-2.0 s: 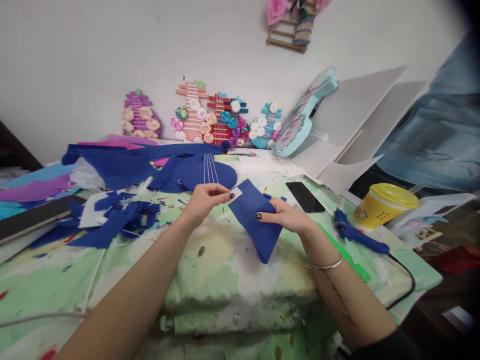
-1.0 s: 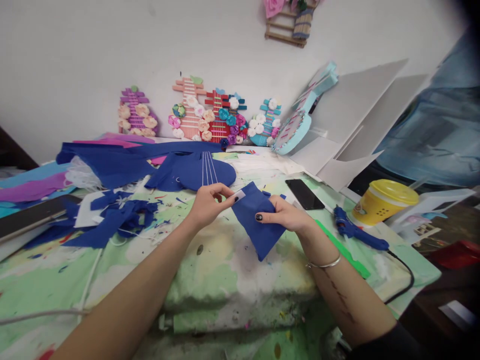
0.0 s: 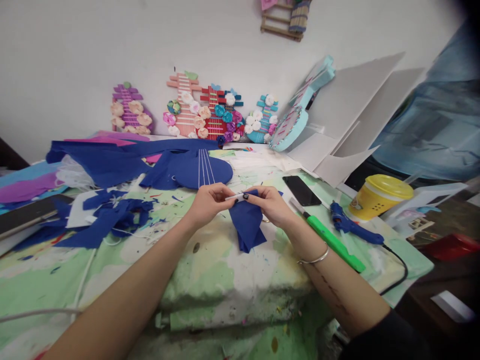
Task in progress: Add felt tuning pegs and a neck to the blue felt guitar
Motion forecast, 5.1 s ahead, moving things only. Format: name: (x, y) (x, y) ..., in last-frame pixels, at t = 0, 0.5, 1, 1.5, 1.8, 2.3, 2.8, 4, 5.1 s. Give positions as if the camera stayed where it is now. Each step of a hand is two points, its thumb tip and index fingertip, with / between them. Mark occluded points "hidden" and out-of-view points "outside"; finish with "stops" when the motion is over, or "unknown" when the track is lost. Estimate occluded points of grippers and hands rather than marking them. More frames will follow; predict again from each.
left hand: (239, 201)/(236, 199) (237, 191)/(239, 188) (239, 200)/(236, 195) (238, 200)/(238, 191) (240, 199)/(237, 198) (237, 196)/(233, 201) (237, 198)/(228, 207) (231, 188)/(231, 184) (231, 195)/(233, 189)
right hand: (245, 197)/(242, 196) (246, 193)/(244, 194) (244, 199)/(240, 191) (244, 202)/(242, 192) (244, 200)/(246, 194) (243, 200)/(247, 200) (243, 200)/(243, 199) (243, 210)/(240, 207) (253, 223)/(244, 222)

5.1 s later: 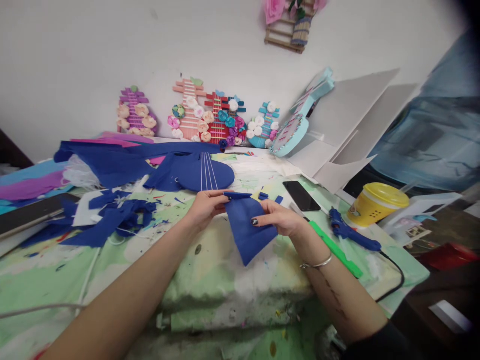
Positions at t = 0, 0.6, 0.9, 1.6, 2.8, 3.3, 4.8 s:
blue felt strip: (250, 225) (227, 283) (226, 284) (240, 291) (227, 287) (226, 286) (231, 292)
blue hot glue gun: (349, 232) (349, 232) (349, 232) (349, 232) (349, 232) (349, 232) (324, 235)
left hand: (234, 199)/(235, 193) (239, 232)/(246, 230) (244, 235)/(248, 233) (246, 243)/(250, 243) (301, 304)/(270, 263) (303, 299)/(272, 257) (310, 306)/(273, 251)
right hand: (256, 227)/(246, 226) (245, 228)/(240, 217) (252, 233)/(243, 220) (259, 235)/(253, 229) (259, 237)/(257, 233) (304, 226)/(300, 225) (327, 253)/(327, 259)

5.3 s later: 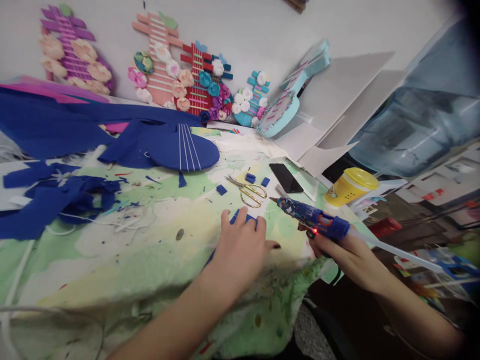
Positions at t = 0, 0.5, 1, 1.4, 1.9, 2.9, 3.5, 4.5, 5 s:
blue felt strip: (212, 258) (226, 268) stops
blue hot glue gun: (313, 219) (304, 248) (261, 243) (256, 237) (254, 238) (271, 252) (286, 259) (331, 213) (331, 213)
left hand: (271, 239)/(261, 226) (240, 211)/(256, 219) (240, 213)/(248, 209) (240, 213)/(249, 211) (240, 214)/(247, 214) (242, 214)/(246, 214) (242, 213)/(246, 213) stops
right hand: (311, 235)/(309, 238) (305, 260)/(304, 266) (265, 253)/(265, 249) (259, 248)/(261, 246) (259, 244)/(263, 249) (274, 256)/(278, 262) (292, 260)/(284, 253) (263, 218)/(256, 214) (253, 220)/(248, 219)

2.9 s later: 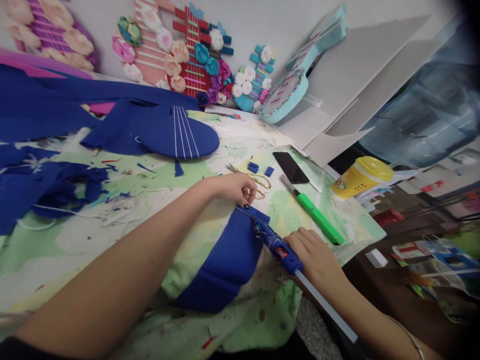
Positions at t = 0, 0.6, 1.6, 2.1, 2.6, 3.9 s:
blue felt strip: (227, 260) (227, 260) (228, 261) (228, 262) (226, 263) (240, 250)
blue hot glue gun: (277, 248) (296, 256) (342, 205) stops
left hand: (244, 206)/(249, 205) (244, 205)/(249, 205) (244, 203)/(246, 205) (245, 204)/(245, 206) (246, 204)/(247, 207) (258, 307)/(252, 251)
right hand: (280, 251)/(284, 257) (300, 256)/(291, 248) (269, 210)/(260, 206) (257, 212)/(251, 211) (255, 213)/(251, 212) (255, 214)/(254, 221)

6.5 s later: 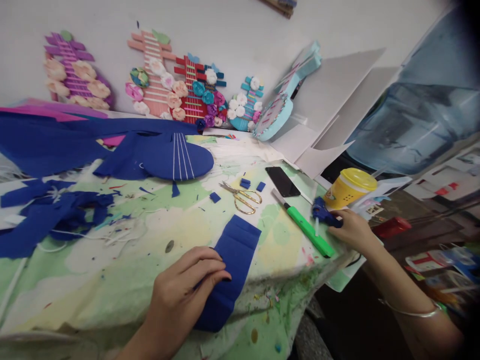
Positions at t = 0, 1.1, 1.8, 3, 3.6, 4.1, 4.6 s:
blue hot glue gun: (325, 215) (261, 223) (263, 226) (262, 221) (274, 230) (288, 236) (320, 212)
left hand: (222, 265)/(226, 276) (206, 257)/(223, 252) (207, 249)/(218, 242) (213, 250)/(221, 244) (215, 252)/(223, 246) (217, 255)/(227, 249) (231, 268)/(240, 256)
right hand: (331, 225)/(327, 215) (260, 235)/(267, 245) (262, 237)/(270, 248) (262, 233)/(267, 240) (272, 241)/(282, 253) (287, 248)/(290, 250) (334, 221)/(325, 210)

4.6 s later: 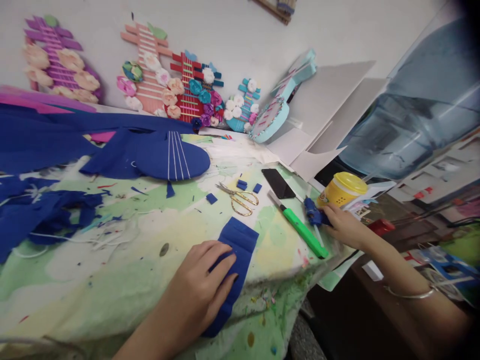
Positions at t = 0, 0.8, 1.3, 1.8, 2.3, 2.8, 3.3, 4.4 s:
blue felt strip: (235, 262) (235, 256) (235, 257) (230, 262) (228, 265) (226, 265) (225, 268) (228, 271)
left hand: (229, 272)/(239, 259) (250, 305)/(243, 261) (248, 317)/(245, 264) (225, 295)/(232, 292) (219, 299)/(228, 295) (216, 302)/(227, 297) (216, 305)/(225, 298) (217, 301)/(234, 297)
right hand: (327, 223)/(319, 212) (249, 238)/(247, 231) (243, 230)/(241, 231) (241, 230)/(239, 232) (241, 231)/(240, 235) (241, 232)/(243, 240) (235, 241)/(235, 246) (235, 242)/(225, 226)

